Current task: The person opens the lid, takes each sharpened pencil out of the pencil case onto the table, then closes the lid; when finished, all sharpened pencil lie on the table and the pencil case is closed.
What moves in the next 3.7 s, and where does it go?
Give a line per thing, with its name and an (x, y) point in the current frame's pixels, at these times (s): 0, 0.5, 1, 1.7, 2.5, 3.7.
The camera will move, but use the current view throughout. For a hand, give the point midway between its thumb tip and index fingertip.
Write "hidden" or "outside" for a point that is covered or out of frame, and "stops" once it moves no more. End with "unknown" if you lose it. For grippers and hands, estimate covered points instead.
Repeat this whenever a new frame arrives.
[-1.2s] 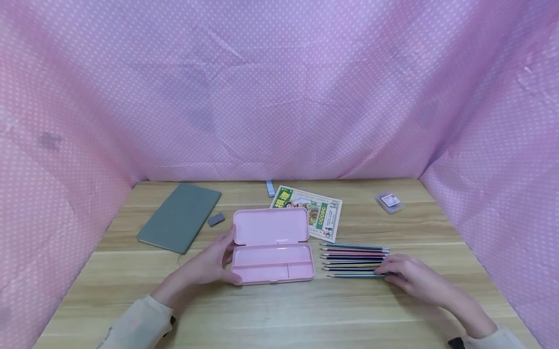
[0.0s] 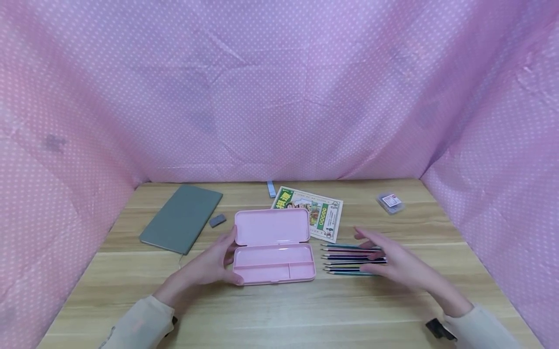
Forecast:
left hand: (238, 253) (238, 253) (238, 253) (238, 253) (238, 253) (245, 262)
right hand: (357, 250) (319, 244) (310, 242) (309, 243) (310, 245) (306, 252)

